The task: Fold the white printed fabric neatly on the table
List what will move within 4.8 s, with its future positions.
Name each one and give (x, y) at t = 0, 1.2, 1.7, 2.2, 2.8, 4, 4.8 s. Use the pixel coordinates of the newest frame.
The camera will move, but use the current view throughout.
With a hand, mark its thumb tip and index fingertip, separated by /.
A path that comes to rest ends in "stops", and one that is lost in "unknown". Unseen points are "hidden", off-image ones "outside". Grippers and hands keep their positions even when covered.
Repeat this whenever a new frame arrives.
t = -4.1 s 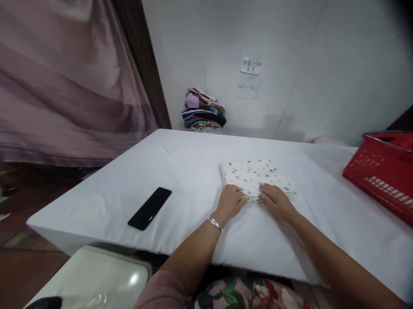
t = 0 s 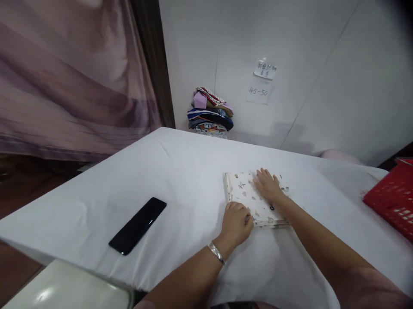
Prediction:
white printed fabric: (254, 198) (267, 193) (265, 191) (258, 206) (257, 205) (256, 205) (263, 193)
right hand: (255, 182)/(256, 174) (237, 186)/(234, 184) (233, 186)/(233, 187) (235, 187)/(234, 188) (235, 185)/(233, 187) (234, 186)/(231, 181) (233, 182)/(230, 182)

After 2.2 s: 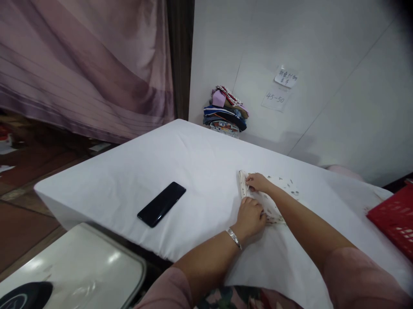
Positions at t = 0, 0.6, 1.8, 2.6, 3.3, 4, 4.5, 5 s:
white printed fabric: (270, 203) (269, 202) (268, 202) (276, 191) (277, 192) (268, 195) (271, 196) (275, 198)
left hand: (265, 214)/(263, 215) (266, 215)/(263, 215) (266, 215)/(262, 216) (264, 214)/(263, 215) (264, 214)/(263, 215) (262, 211)/(263, 214) (267, 213)/(264, 216) (247, 196)/(245, 192)
right hand: (248, 183)/(246, 184) (248, 181)/(246, 183) (247, 182)/(244, 178) (246, 178)/(243, 178) (244, 179)/(239, 173) (274, 189)/(274, 181) (285, 189)/(283, 185) (301, 208)/(305, 205)

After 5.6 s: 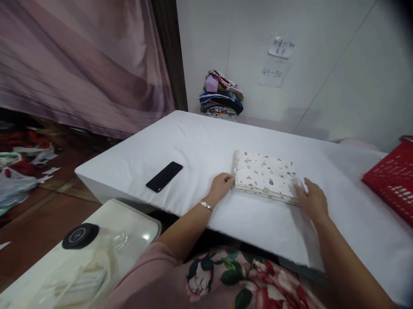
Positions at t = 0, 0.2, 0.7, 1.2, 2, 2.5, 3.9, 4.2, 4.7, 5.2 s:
left hand: (232, 179)/(234, 180) (234, 185)/(234, 185) (237, 189)/(234, 189) (236, 187)/(233, 189) (236, 187)/(234, 189) (236, 187)/(234, 189) (228, 182)/(232, 181) (235, 180)/(238, 182) stops
right hand: (296, 185)/(302, 178) (269, 186)/(266, 183) (241, 184)/(238, 183) (241, 185)/(238, 184) (240, 186)/(237, 183) (242, 184)/(238, 182) (238, 187)/(234, 182) (244, 189)/(238, 182) (318, 205)/(314, 199) unknown

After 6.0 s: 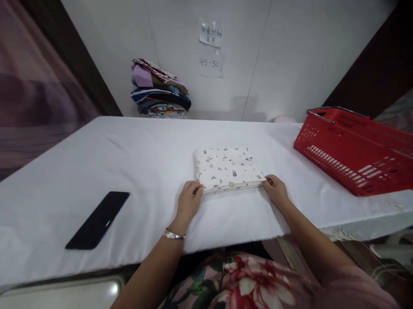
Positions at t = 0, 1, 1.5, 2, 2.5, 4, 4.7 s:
left hand: (202, 188)/(204, 188) (214, 174)/(208, 164) (213, 173)/(208, 163) (213, 174)/(209, 163) (214, 174)/(210, 163) (196, 155)/(195, 151) (197, 154)/(195, 151)
right hand: (265, 182)/(263, 180) (239, 166)/(239, 160) (234, 158)/(234, 150) (233, 158)/(235, 152) (200, 155)/(200, 153) (200, 152)/(197, 152) (199, 152)/(195, 152)

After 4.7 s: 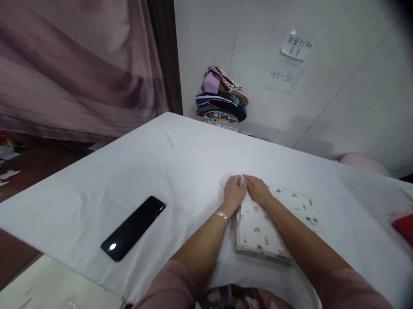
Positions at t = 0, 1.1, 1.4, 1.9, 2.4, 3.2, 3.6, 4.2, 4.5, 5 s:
white printed fabric: (274, 223) (281, 220) (285, 223) (277, 219) (259, 205) (262, 207) stops
left hand: (244, 182)/(242, 177) (241, 184)/(243, 178) (242, 183)/(243, 179) (250, 193)/(237, 181) (240, 180)/(227, 168) (291, 263)/(294, 243) (299, 260)/(302, 253) (298, 259)/(311, 250) (300, 257)/(303, 251) (299, 257)/(303, 252)
right hand: (246, 180)/(240, 176) (244, 202)/(242, 188) (244, 224)/(241, 207) (322, 239)/(326, 229) (299, 236)/(305, 222) (315, 247)/(305, 235) (312, 272)/(310, 242) (308, 272)/(308, 243) stops

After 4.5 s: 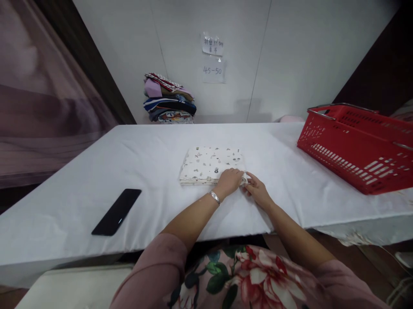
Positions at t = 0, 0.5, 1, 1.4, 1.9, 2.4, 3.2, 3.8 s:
left hand: (241, 180)/(243, 177) (240, 180)/(242, 177) (239, 182)/(240, 184) (243, 183)/(243, 184) (241, 181)/(242, 184) (242, 181)/(243, 184) stops
right hand: (245, 184)/(245, 172) (244, 183)/(246, 172) (247, 181)/(246, 179) (247, 182)/(245, 182) unknown

